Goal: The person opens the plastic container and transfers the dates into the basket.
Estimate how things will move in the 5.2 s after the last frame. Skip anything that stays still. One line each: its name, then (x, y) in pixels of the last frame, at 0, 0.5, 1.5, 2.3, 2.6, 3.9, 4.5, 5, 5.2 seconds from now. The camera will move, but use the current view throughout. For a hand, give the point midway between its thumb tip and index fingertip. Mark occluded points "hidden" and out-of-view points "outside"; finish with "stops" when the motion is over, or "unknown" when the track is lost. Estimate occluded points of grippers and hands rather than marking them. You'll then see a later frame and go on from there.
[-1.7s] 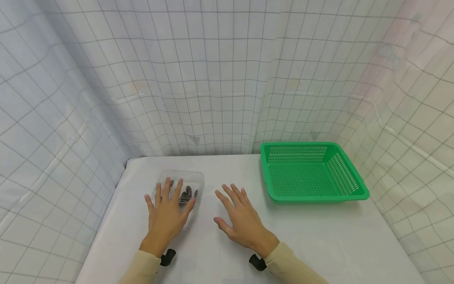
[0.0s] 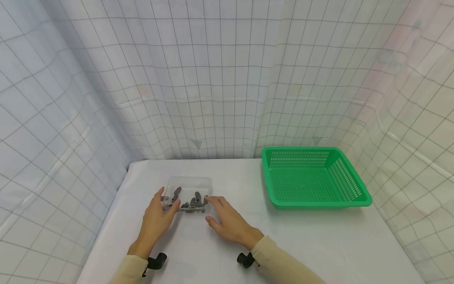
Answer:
clear plastic clamshell container: (187, 195) (204, 198) (227, 209) (228, 210) stops
left hand: (164, 194) (180, 201) (204, 216) (201, 222) (200, 225) stops
right hand: (199, 207) (216, 207) (240, 216) (225, 221) (205, 228) (206, 228) (208, 226) stops

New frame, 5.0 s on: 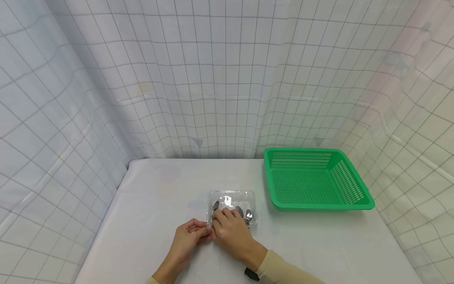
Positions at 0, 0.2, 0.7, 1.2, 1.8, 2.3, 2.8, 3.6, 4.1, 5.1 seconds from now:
right hand: (207, 224) (207, 224) (208, 225) (208, 225) (206, 222) (206, 223) (206, 219) (233, 214) (234, 214) (244, 185)

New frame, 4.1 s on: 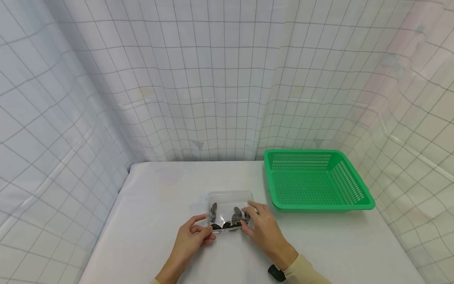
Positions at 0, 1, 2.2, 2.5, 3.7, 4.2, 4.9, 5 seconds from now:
left hand: (203, 221) (201, 222) (202, 218) (202, 219) (205, 218) (208, 213) stops
right hand: (235, 216) (244, 186) (227, 196) (226, 208) (229, 219) (228, 215) (227, 220) (226, 221)

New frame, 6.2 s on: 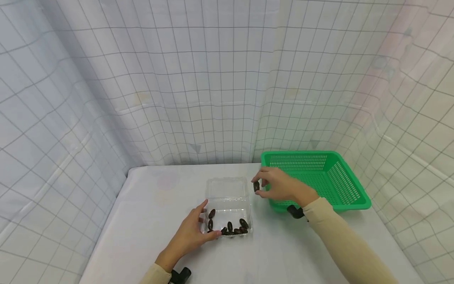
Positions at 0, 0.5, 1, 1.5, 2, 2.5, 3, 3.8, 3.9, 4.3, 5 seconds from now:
dark brown date: (256, 186) (277, 172) (285, 169) (282, 180) stops
dark brown date: (224, 230) (224, 230) (224, 230) (224, 230) (224, 230) (224, 230) (224, 230) (222, 230) (222, 230) (221, 226) (224, 208)
right hand: (247, 189) (269, 173) (276, 173) (278, 173) (273, 173) (254, 183) (229, 206) (216, 233) (216, 233) (215, 226) (218, 208)

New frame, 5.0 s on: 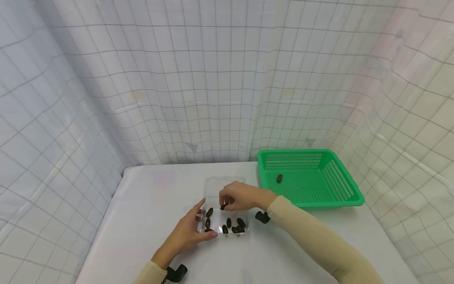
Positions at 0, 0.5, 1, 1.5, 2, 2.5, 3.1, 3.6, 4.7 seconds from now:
dark brown date: (223, 207) (243, 185) (268, 168) (273, 170) (271, 183) stops
right hand: (217, 207) (237, 187) (261, 170) (266, 170) (266, 168) (259, 169) (235, 184) (217, 203) (206, 219)

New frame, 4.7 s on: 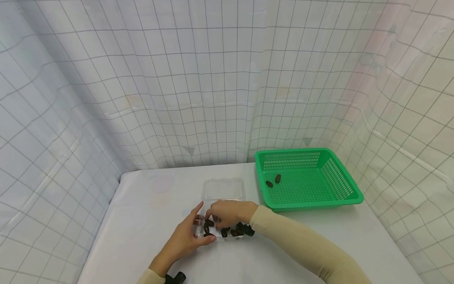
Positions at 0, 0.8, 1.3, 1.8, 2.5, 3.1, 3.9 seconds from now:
dark brown date: (210, 223) (210, 226) (212, 225) (216, 225) (228, 209) (244, 193) (263, 179)
right hand: (204, 223) (204, 229) (206, 228) (209, 226) (221, 210) (237, 197) (255, 181)

